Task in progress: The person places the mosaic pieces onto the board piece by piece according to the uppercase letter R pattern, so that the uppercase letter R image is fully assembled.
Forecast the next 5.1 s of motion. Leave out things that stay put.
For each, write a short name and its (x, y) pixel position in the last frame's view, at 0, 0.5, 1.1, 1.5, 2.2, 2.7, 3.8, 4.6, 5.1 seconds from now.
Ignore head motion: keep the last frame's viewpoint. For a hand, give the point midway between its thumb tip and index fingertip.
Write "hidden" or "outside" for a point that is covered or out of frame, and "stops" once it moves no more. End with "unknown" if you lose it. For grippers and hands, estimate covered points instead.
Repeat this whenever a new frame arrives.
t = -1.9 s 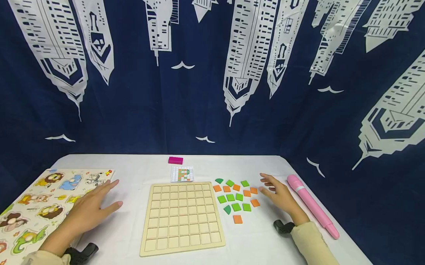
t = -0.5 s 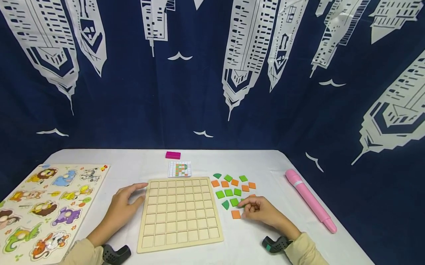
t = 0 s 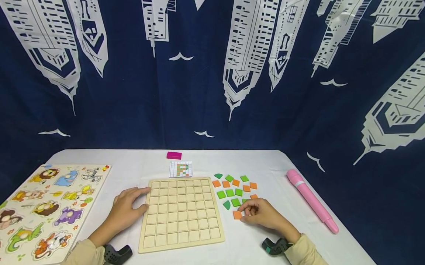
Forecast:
orange square tile: (237, 215) (236, 212) (223, 203) (209, 195) (191, 186) (179, 188) (172, 190) stops
right hand: (244, 216) (244, 213) (231, 205) (216, 196) (198, 187) (186, 188) (180, 191) (213, 186) (236, 188)

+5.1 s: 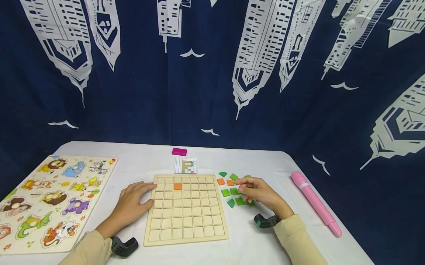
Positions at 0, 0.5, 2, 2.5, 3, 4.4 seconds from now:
light green square tile: (240, 201) (240, 201) (240, 200) (233, 192) (209, 184) (186, 186)
right hand: (241, 188) (247, 191) (248, 202) (240, 194) (217, 186) (194, 187)

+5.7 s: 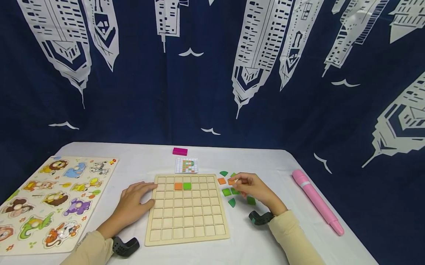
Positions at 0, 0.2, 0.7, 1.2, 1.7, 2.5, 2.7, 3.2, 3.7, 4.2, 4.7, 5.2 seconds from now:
orange square tile: (260, 197) (260, 197) (260, 197) (260, 197) (260, 197) (260, 197) (260, 196) (252, 189) (232, 184) (214, 183) (202, 185) (196, 185)
right hand: (236, 184) (245, 185) (255, 183) (267, 185) (267, 192) (268, 198) (268, 197) (259, 190) (240, 186) (221, 185) (209, 186) (205, 185)

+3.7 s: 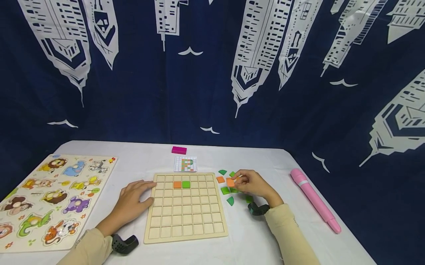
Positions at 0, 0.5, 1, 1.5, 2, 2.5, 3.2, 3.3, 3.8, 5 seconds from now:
orange square tile: (230, 183) (213, 182) (201, 184) (195, 184) stops
right hand: (239, 185) (220, 184) (208, 184) (204, 184) (203, 185) (206, 183) (231, 189) (232, 189) (235, 191) (237, 202)

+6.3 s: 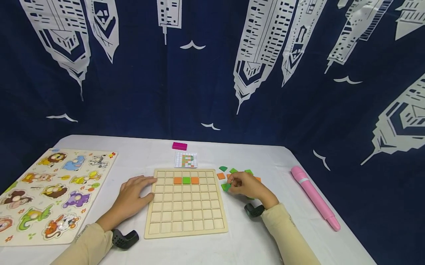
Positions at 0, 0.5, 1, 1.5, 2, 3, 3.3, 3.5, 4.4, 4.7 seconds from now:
dark green quarter-circle tile: (227, 188) (215, 180) (206, 178) (203, 180) stops
right hand: (232, 188) (218, 178) (209, 175) (207, 178) (208, 179) (220, 180) (230, 182) (234, 184) (233, 187) (233, 188)

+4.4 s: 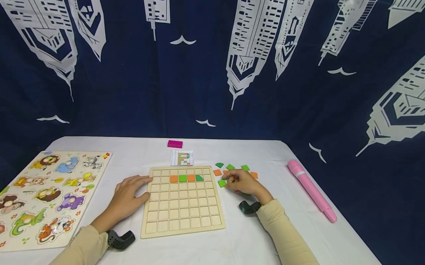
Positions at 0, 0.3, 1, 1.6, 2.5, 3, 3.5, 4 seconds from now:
light green square tile: (222, 183) (222, 183) (222, 181) (207, 179) (179, 184) (174, 185) stops
right hand: (229, 183) (229, 184) (229, 183) (214, 179) (186, 183) (181, 185) (180, 186) (189, 181)

